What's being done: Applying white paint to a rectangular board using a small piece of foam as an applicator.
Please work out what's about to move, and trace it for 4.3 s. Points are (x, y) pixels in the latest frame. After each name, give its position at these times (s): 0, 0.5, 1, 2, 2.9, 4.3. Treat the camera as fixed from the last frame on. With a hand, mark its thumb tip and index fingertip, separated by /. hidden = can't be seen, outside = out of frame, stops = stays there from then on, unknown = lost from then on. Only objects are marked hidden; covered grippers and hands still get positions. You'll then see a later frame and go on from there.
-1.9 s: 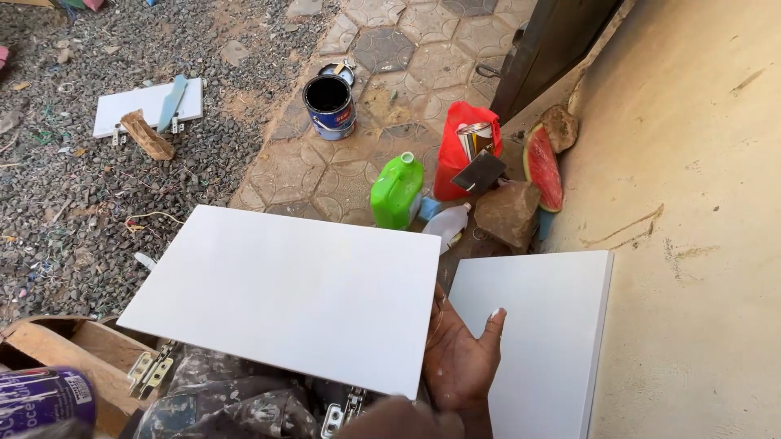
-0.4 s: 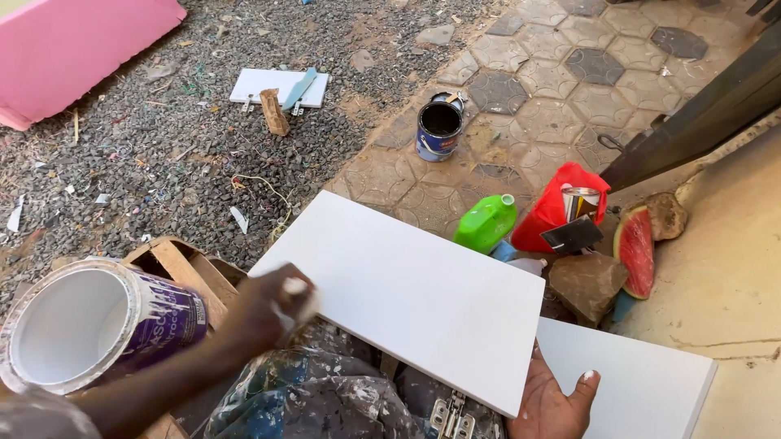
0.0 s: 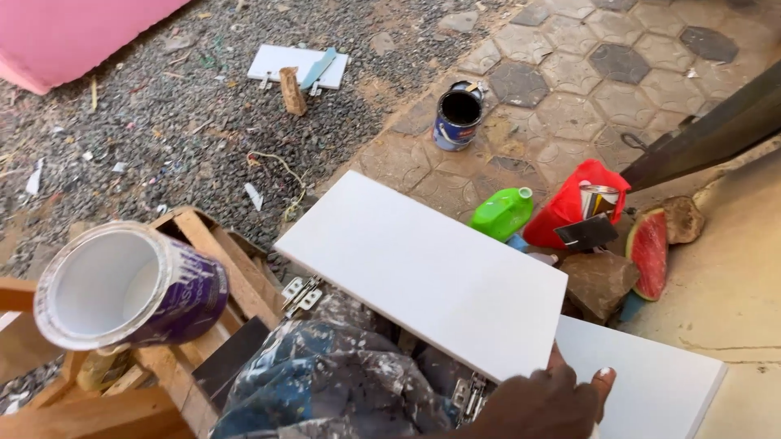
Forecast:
small white foam applicator: (289, 250) (237, 209) (116, 255) hidden (258, 256) (436, 234)
white rectangular board with hinges: (425, 273) (428, 285) (442, 274) (442, 274) (442, 274) (427, 308)
left hand: (570, 412)/(586, 375) (230, 211)/(228, 203) (105, 243)/(98, 249) (128, 276)/(149, 271) (238, 230)/(249, 237) (448, 223)/(438, 230)
right hand: (607, 369)/(537, 322) (618, 362)/(547, 323) (635, 334)/(590, 292) (126, 384)/(157, 346) (387, 326)/(384, 292) (625, 346)/(574, 332)

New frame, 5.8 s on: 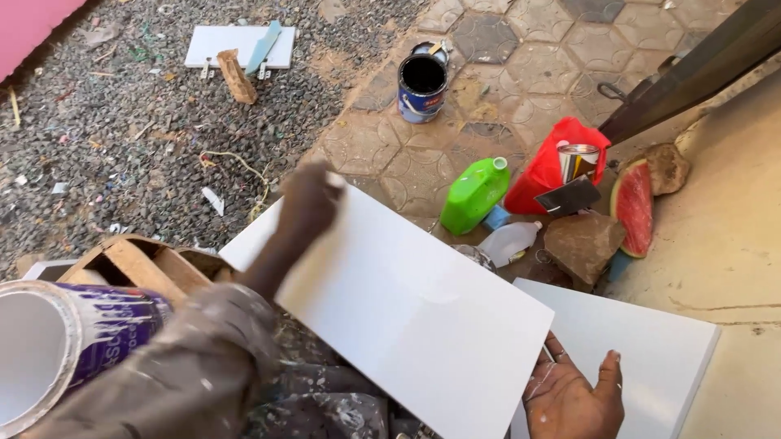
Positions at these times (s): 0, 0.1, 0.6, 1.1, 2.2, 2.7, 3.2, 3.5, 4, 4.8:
small white foam applicator: (334, 184) (332, 186) (321, 196) (571, 405) (425, 224) (299, 148) (368, 268) (545, 437) (268, 247) (385, 346)
white rectangular board with hinges: (397, 311) (393, 305) (404, 309) (401, 297) (398, 303) (395, 301) (395, 300) (395, 296) (400, 307) (382, 301)
left hand: (340, 191)/(343, 190) (403, 251)/(411, 242) (318, 204)/(326, 199) (567, 374)/(550, 365) (411, 222)/(427, 212) (305, 147)/(306, 136) (364, 274)/(371, 271) (505, 419)/(522, 389) (274, 246)/(281, 248) (398, 333)/(396, 333)
right hand: (615, 351)/(541, 330) (614, 353)/(541, 328) (629, 368)/(554, 341) (614, 375)/(562, 335) (617, 377)/(544, 342) (606, 361)/(538, 339) (607, 382)/(534, 363) (624, 401)/(536, 364) (615, 389)/(534, 363) (609, 395)/(563, 381)

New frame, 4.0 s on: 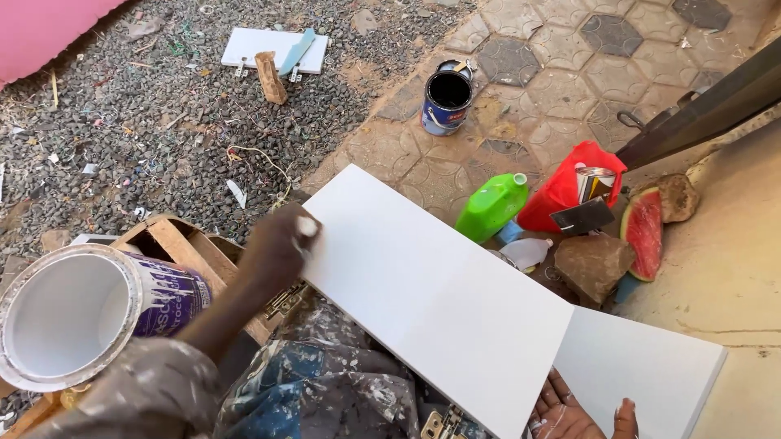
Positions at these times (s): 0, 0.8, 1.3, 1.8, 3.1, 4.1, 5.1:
small white foam applicator: (309, 233) (423, 326) (421, 331) (436, 346) (426, 327) (434, 344) (412, 324)
white rectangular board with hinges: (427, 299) (414, 280) stops
left hand: (314, 232)/(320, 234) (436, 314)/(433, 316) (418, 294)/(423, 306) (439, 303)/(432, 319) (426, 289)/(423, 298) (439, 307)/(433, 316) (416, 294)/(414, 311)
right hand: (626, 392)/(545, 367) (619, 398)/(573, 384) (631, 396)/(635, 385) (544, 371)/(565, 338) (481, 353)/(496, 324) (481, 375)/(488, 352) (572, 371)/(569, 362)

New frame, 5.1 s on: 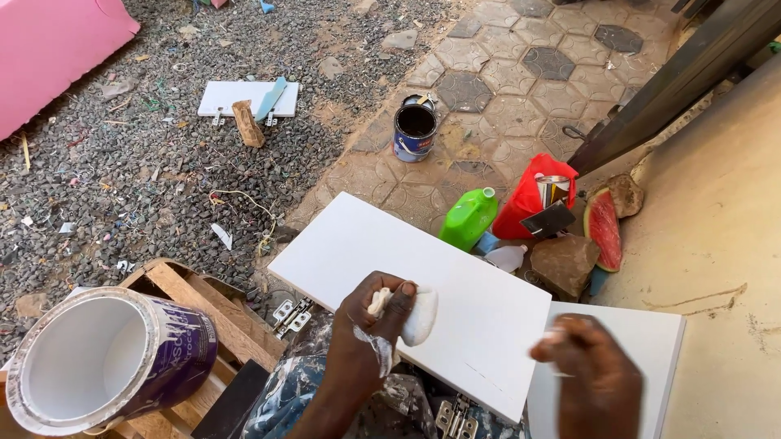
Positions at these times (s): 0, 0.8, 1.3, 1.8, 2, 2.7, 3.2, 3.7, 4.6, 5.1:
small white foam applicator: (415, 315) (74, 340) (115, 332) (123, 340) (221, 322) (452, 345) (520, 406) (474, 361) (335, 280) (382, 288)
left hand: (415, 288)/(414, 304) (64, 336)/(62, 338) (97, 340)/(118, 325) (102, 325)/(119, 329) (202, 307)/(215, 299) (449, 353)/(457, 342) (483, 409)/(503, 384) (458, 379)/(468, 349) (337, 292)/(346, 285) (362, 297)/(385, 278)
right hand: (550, 336)/(547, 330) (200, 385)/(197, 343) (153, 428)/(149, 393) (181, 428)/(182, 390) (348, 379)/(337, 347) (608, 378)/(554, 357) (609, 378)/(550, 353) (614, 379)/(548, 347) (611, 385)/(542, 346) (610, 395)/(543, 352)

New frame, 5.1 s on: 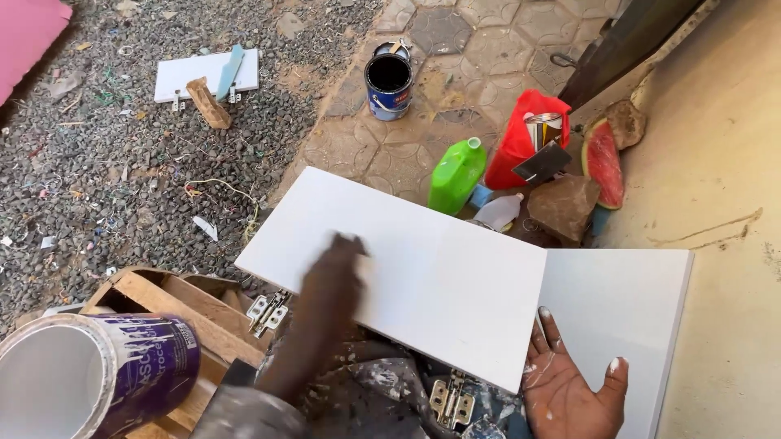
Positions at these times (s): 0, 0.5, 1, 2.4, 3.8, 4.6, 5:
small white foam applicator: (364, 268) (533, 392) (475, 359) (481, 332) (414, 375) (402, 359) (427, 317)
left hand: (343, 281)/(365, 257) (499, 394)/(517, 370) (461, 367)/(487, 352) (468, 343)/(471, 316) (376, 368)/(424, 367) (372, 361)/(420, 357) (409, 333)/(436, 301)
right hand: (617, 356)/(543, 315) (621, 352)/(543, 311) (624, 348)/(544, 308) (611, 343)/(536, 306) (503, 304)/(506, 285) (500, 304)/(497, 289) (494, 305)/(491, 287)

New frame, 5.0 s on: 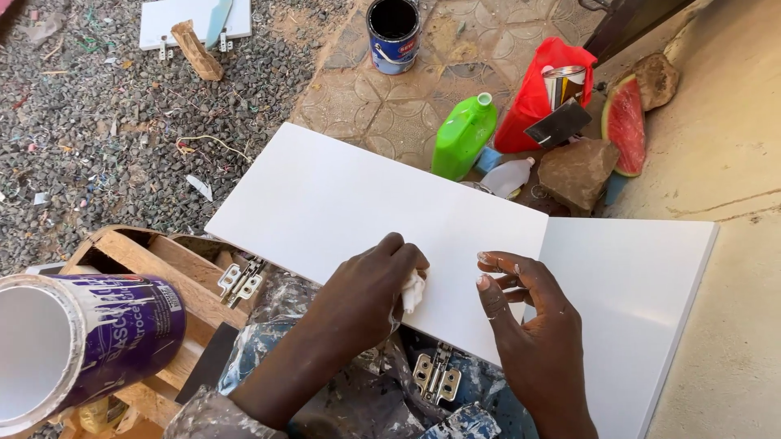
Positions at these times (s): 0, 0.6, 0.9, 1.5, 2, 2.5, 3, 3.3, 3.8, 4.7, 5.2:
small white foam applicator: (412, 291) (395, 296) (426, 327) (423, 321) (400, 316) (238, 294) (173, 301) (154, 299) (152, 286) (125, 285) (131, 291)
left hand: (392, 308)/(422, 275) (365, 326)/(414, 288) (397, 338)/(429, 329) (402, 338)/(437, 315) (412, 297)/(413, 304) (203, 260)/(224, 265) (141, 271)/(174, 262) (112, 271)/(155, 259) (116, 274)/(154, 257) (86, 271)/(112, 258) (94, 285)/(124, 268)
right hand: (485, 281)/(484, 261) (478, 286)/(474, 267) (483, 285)/(480, 266) (487, 285)/(484, 266) (473, 284)/(468, 264) (277, 310)/(282, 283) (199, 325)/(202, 302) (204, 319)/(199, 289) (186, 292)/(176, 279) (155, 306)/(187, 249) (208, 277)/(226, 215)

